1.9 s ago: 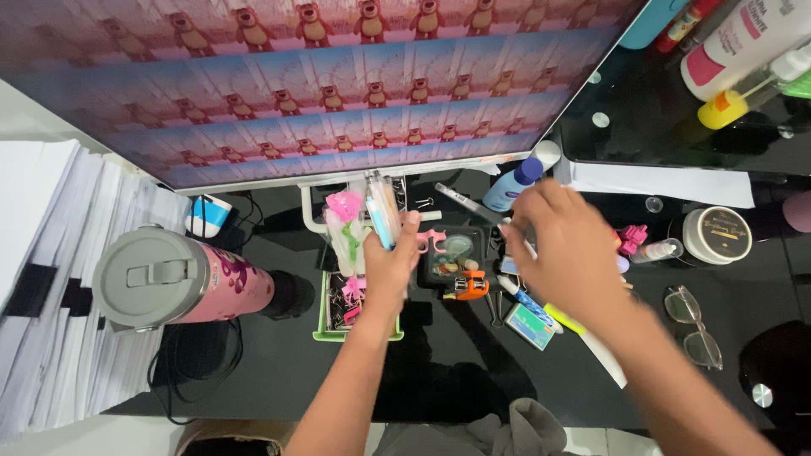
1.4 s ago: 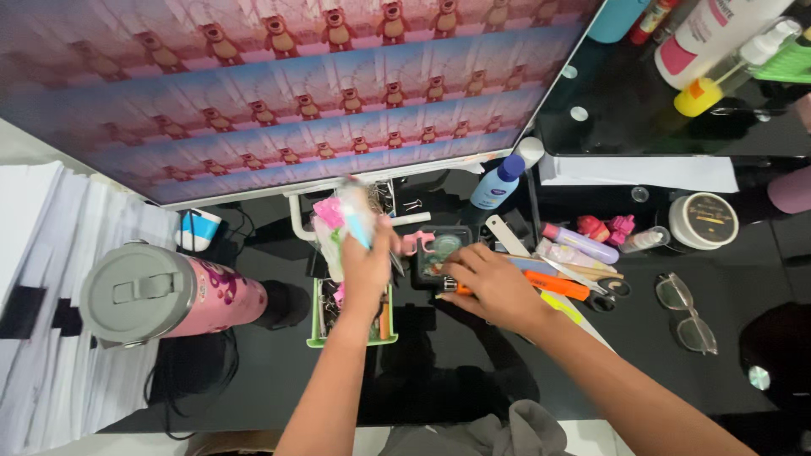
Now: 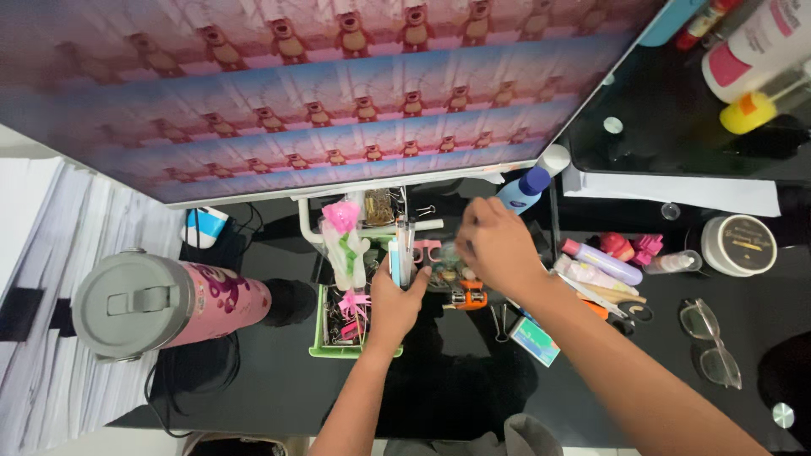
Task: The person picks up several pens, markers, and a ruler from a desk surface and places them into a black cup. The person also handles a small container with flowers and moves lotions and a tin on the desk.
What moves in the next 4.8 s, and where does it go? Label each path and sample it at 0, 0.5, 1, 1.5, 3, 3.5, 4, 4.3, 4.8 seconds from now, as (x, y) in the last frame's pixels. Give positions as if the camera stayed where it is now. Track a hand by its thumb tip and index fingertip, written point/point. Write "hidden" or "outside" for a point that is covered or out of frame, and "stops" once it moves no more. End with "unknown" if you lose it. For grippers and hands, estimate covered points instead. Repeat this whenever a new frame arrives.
bunch of pens: (402, 256) (403, 255) (399, 254) (403, 254) (375, 220) (411, 227) (417, 237) (420, 239) (422, 241)
translucent teal correction tape: hidden hidden hidden hidden (445, 254) (439, 261) (435, 268) (440, 273) (476, 238)
left hand: (427, 269)/(416, 263) (427, 268)/(414, 258) (424, 267)/(413, 259) (427, 271)/(417, 261) (404, 220)/(406, 236) (431, 242)/(417, 228) (420, 269)/(409, 248) (418, 267)/(411, 252) (416, 259)/(415, 241)
right hand: (460, 252)/(462, 244) (464, 268)/(452, 249) (470, 273)/(458, 260) (448, 287)/(449, 268) (448, 257)/(470, 263) (439, 273)/(468, 271) (441, 289)/(456, 278) (448, 291)/(464, 283) (489, 246)/(495, 227)

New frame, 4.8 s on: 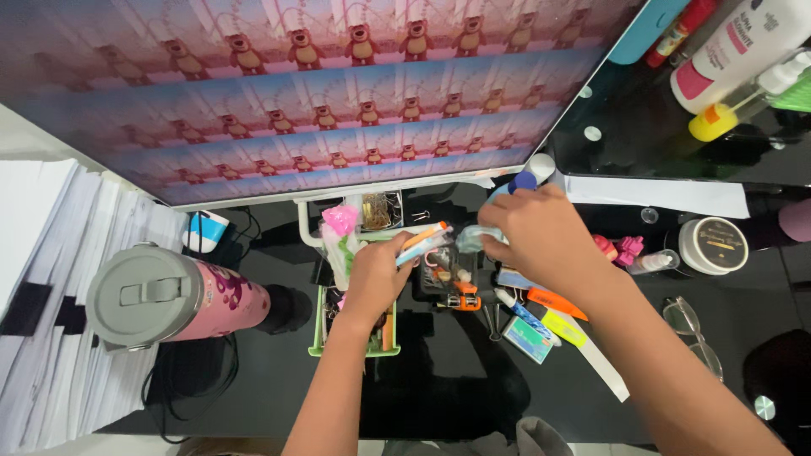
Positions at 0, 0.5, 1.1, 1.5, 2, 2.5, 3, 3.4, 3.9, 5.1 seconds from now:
bunch of pens: (422, 243) (419, 239) (403, 222) (426, 232) (437, 260) (435, 262) (432, 265) (425, 263) (428, 262) (435, 264)
translucent teal correction tape: (475, 237) (444, 256) (467, 244) (466, 238) (462, 246) (458, 254) (453, 262) (453, 262) (453, 262) hidden
black-handled scissors: (609, 311) (609, 311) (609, 311) (609, 311) (609, 311) (609, 311) (609, 311) (613, 316) (614, 324) (460, 237)
left hand: (417, 261)/(416, 244) (415, 255)/(412, 236) (436, 223)/(440, 226) (452, 236)/(449, 233) (465, 262)/(452, 245) (460, 269)/(450, 236) (445, 268)/(438, 251) (442, 259)/(435, 252) (445, 257)/(435, 250) (451, 262)/(440, 255)
right hand: (487, 245)/(492, 227) (461, 266)/(465, 252) (465, 256)/(464, 232) (471, 251)/(468, 227) (452, 255)/(437, 222) (427, 280)/(431, 270) (627, 277)/(634, 274) (596, 333)/(643, 324) (611, 332)/(634, 327) (468, 249)/(470, 219)

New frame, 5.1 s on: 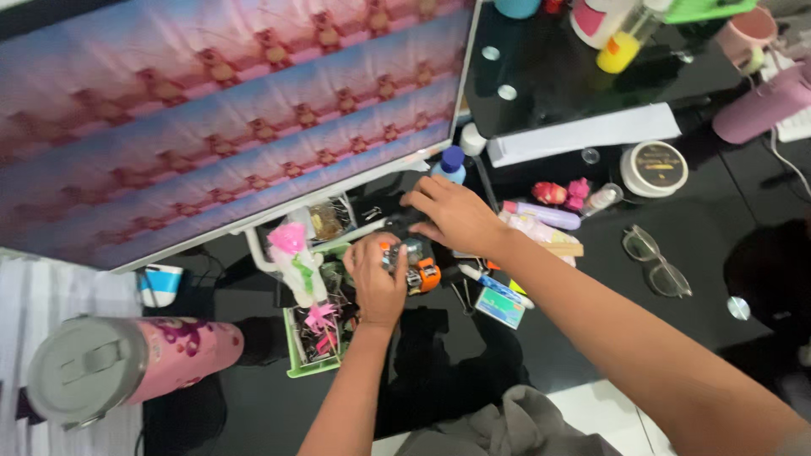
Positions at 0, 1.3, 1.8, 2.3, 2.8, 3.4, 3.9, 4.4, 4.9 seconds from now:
blue and white correction pen: (495, 286) (437, 224) (427, 227) (422, 233) stops
left hand: (404, 247)/(393, 244) (415, 249)/(404, 237) (414, 251)/(409, 231) (409, 250)/(402, 225) (414, 250)/(410, 236) (412, 250)/(406, 243) stops
right hand: (414, 231)/(407, 203) (431, 226)/(436, 213) (423, 228)/(430, 214) (427, 241)/(422, 228) (473, 231)/(464, 221) (563, 267)/(563, 262) (578, 281)/(587, 271) (563, 237)/(571, 218) (495, 305)/(494, 285)

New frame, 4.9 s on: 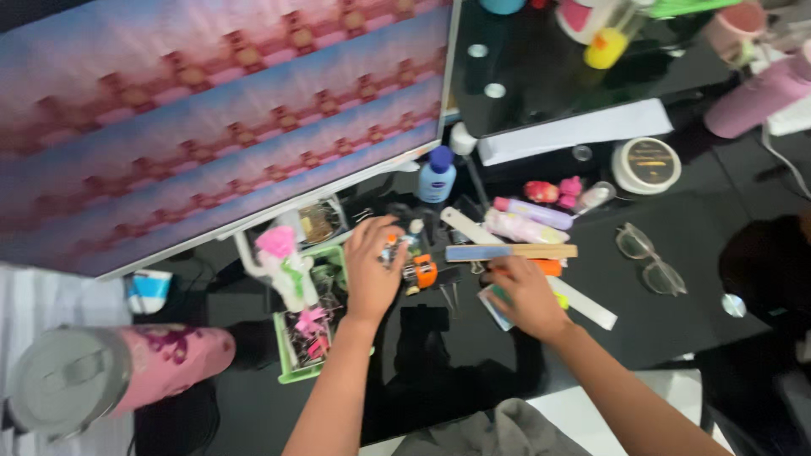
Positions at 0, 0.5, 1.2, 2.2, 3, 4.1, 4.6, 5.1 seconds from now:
bunch of pens: (389, 247) (395, 253) (397, 255) (397, 255) hidden outside outside outside
black pen cup with orange stapler: (413, 257) (413, 257) (413, 257) (413, 257) hidden (541, 16) (494, 1) outside
black-handled scissors: (408, 214) (408, 214) (408, 214) (408, 214) hidden outside outside outside
blue and white correction pen: (416, 228) (416, 228) (416, 228) (416, 228) hidden outside outside outside
small green and blue box: (497, 307) (483, 289) (499, 310) stops
left hand: (406, 246)/(399, 237) (413, 253)/(400, 239) (375, 253)/(372, 206) (395, 265)/(370, 219) (431, 300)/(399, 232) (549, 24)/outside (490, 14)/outside outside
right hand: (487, 298)/(486, 279) (452, 279)/(453, 247) (555, 271)/(562, 265) (527, 177)/(529, 170) (538, 196)/(532, 186) (531, 53)/(575, 2) (493, 28)/(517, 11) (487, 22)/outside

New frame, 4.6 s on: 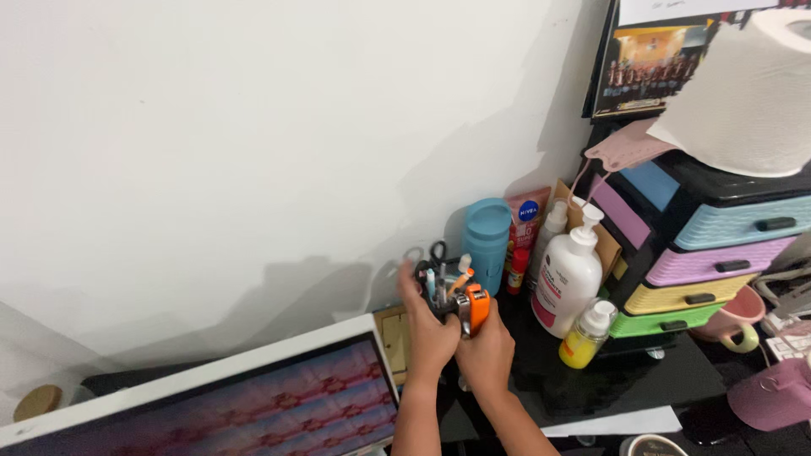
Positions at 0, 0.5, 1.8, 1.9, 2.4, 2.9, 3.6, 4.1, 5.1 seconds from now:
bunch of pens: (446, 284) (435, 256) hidden hidden hidden hidden (432, 267) stops
black pen cup with orange stapler: (451, 301) (440, 277) (444, 296) stops
black-handled scissors: (432, 260) (421, 236) hidden hidden hidden hidden (419, 251) stops
blue and white correction pen: (464, 263) (448, 230) hidden hidden hidden hidden hidden hidden hidden
wrapped pink flower: hidden hidden outside outside outside outside (448, 115) (481, 157) (461, 165)
left hand: (448, 315)/(406, 260) (436, 289)/(397, 264) outside outside outside outside (447, 443)/(443, 395) (501, 251)/(453, 203) (464, 323)/(407, 295)
right hand: (454, 318)/(476, 302) (451, 308)/(468, 287) outside outside outside outside (451, 143)/(473, 141) (479, 197)/(491, 175) (453, 141)/(460, 136)

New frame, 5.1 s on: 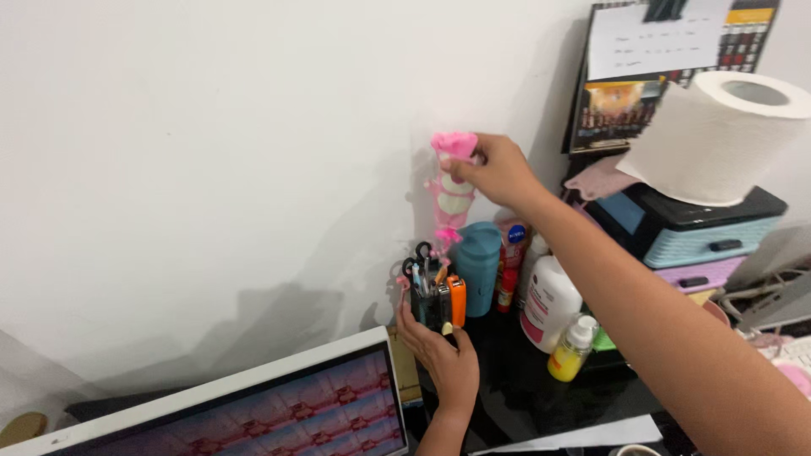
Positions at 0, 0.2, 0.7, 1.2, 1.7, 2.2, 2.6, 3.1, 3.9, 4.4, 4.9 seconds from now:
black pen cup with orange stapler: (433, 304) (433, 304) (449, 299) (450, 293) (439, 301) (437, 309) (436, 306) (436, 306) (436, 306) (438, 291) (434, 302)
wrapped pink flower: (452, 185) (449, 193) (464, 182) (454, 212) (451, 227) (448, 239) (447, 229) stops
left hand: (455, 326)/(404, 301) (453, 325)/(403, 299) (438, 294)/(425, 261) (438, 285)/(418, 251) (449, 311)/(402, 296) (471, 342)/(420, 313) outside/(474, 396) outside/(514, 417) (512, 431)/(504, 403) (487, 308)/(461, 282) (459, 315)/(405, 299)
right hand: (445, 165)/(451, 160) (444, 174)/(451, 166) (458, 162)/(465, 154) (445, 202)/(454, 190) (441, 223)/(461, 212) (451, 229)/(477, 193) (558, 395)/(578, 373) outside (632, 335)/(629, 326) (502, 265)/(488, 218) (484, 274)/(478, 226)

